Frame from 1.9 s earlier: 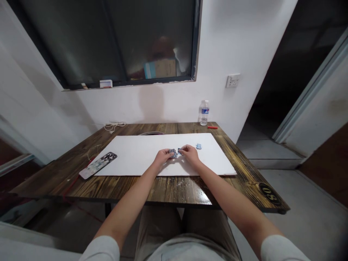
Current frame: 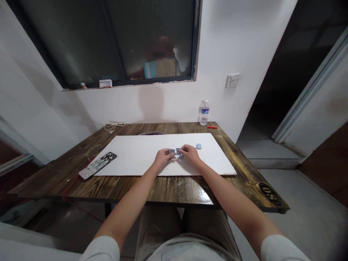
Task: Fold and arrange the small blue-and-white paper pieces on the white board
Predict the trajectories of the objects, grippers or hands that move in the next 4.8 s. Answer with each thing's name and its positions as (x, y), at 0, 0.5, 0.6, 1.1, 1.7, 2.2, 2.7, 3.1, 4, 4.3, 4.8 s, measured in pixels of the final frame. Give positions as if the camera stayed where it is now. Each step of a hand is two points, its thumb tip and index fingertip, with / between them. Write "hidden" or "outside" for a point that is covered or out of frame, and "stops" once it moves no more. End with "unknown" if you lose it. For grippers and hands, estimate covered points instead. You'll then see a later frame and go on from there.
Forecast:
small pile of blue-and-white paper pieces: hidden (180, 158) (180, 158) (181, 156) (181, 155) (179, 158) (181, 155) (185, 148) (191, 146) stops
right hand: (178, 150)/(181, 152) (179, 152)/(182, 153) (176, 153)/(179, 153) (177, 151)/(179, 153) (184, 153)/(184, 155) (176, 152)/(178, 154) (178, 157)/(177, 153) (187, 152)/(182, 154) (175, 155)/(176, 156) (177, 151)/(179, 153) (178, 150)/(178, 151)

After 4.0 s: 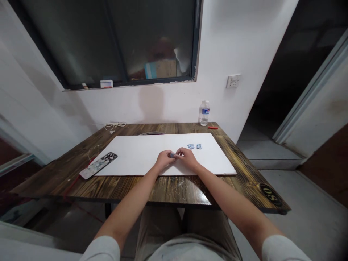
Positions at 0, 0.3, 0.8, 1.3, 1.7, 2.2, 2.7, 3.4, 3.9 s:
left hand: (178, 160)/(175, 158) (179, 155)/(178, 154) (178, 153)/(176, 154) (175, 151)/(172, 152) (177, 153)/(174, 154) (175, 153)/(172, 153) (177, 156)/(176, 156) (174, 153)/(172, 152) (177, 153)/(176, 155)

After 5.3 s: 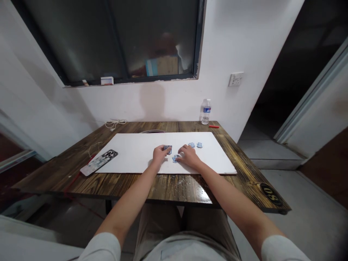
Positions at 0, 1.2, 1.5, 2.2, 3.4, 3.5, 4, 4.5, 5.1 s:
small pile of blue-and-white paper pieces: (176, 158) (180, 149) (184, 147) hidden hidden (183, 146) stops
left hand: (172, 147)/(170, 149) (173, 147)/(170, 150) (173, 148)/(170, 150) (177, 151)/(177, 151) (175, 149)/(174, 149) (173, 147)/(170, 147) (177, 151)/(174, 152) (178, 152)/(178, 150) (176, 150)/(174, 150)
right hand: (176, 158)/(178, 154) (178, 156)/(174, 157) (179, 157)/(176, 151) (177, 149)/(180, 152) (178, 149)/(179, 151) (176, 153)/(178, 156) (174, 155)/(178, 155) (178, 151)/(179, 152) (180, 148)/(181, 151)

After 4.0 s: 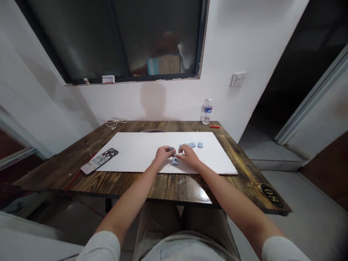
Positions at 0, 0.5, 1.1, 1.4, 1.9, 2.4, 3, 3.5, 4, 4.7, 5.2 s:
small pile of blue-and-white paper pieces: (175, 162) (175, 162) (175, 162) (175, 162) (175, 162) (175, 162) (175, 162) (175, 162) (175, 160) (170, 145) (170, 145)
right hand: (175, 154)/(179, 154) (178, 151)/(180, 151) (180, 148)/(182, 151) (176, 156)/(179, 158) (176, 153)/(181, 156) (179, 149)/(181, 152) (177, 153)/(179, 154) (176, 152)/(179, 155) (174, 167)/(178, 161) (173, 159)/(172, 160) (175, 154)/(175, 155)

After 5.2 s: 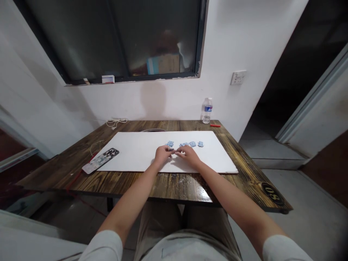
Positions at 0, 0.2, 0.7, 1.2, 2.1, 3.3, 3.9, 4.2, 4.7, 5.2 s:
small pile of blue-and-white paper pieces: (170, 144) (170, 144) (170, 144) (170, 144) (170, 144) (171, 147) (171, 148) (171, 149) (168, 152) (168, 152)
left hand: (177, 151)/(172, 153) (177, 157)/(173, 157) (178, 151)/(176, 152) (178, 153)/(178, 152) (171, 152)/(171, 148) (175, 152)/(173, 146) (178, 153)/(174, 145) (176, 153)/(175, 147) (168, 155)/(171, 152) (167, 154)/(171, 148)
right hand: (176, 153)/(176, 154) (175, 155)/(177, 155) (180, 148)/(180, 150) (179, 152)/(178, 148) (182, 148)/(184, 150) (186, 142)/(184, 149) (185, 142)/(184, 150) (185, 143)/(183, 150) (185, 142)/(184, 150) (188, 143)/(186, 148)

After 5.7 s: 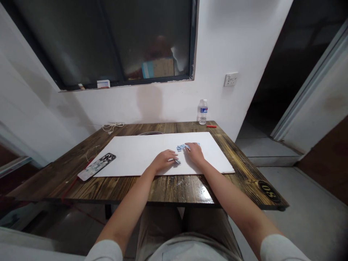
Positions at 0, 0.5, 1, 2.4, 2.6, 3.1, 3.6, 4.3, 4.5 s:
small pile of blue-and-white paper pieces: (181, 148) (180, 148) (180, 150) (187, 157) (188, 156) (192, 159) stops
left hand: (176, 161)/(179, 160) (173, 155)/(175, 155) (172, 154)/(174, 155) (172, 154)/(173, 156) (172, 154)/(173, 156) (172, 154)/(173, 156) stops
right hand: (186, 148)/(184, 144) (181, 153)/(180, 151) (179, 154)/(177, 153) (189, 162)/(182, 159) (188, 157)/(183, 157) (185, 151)/(182, 152) (177, 156)/(176, 155) (194, 163)/(191, 157) (192, 163)/(191, 157)

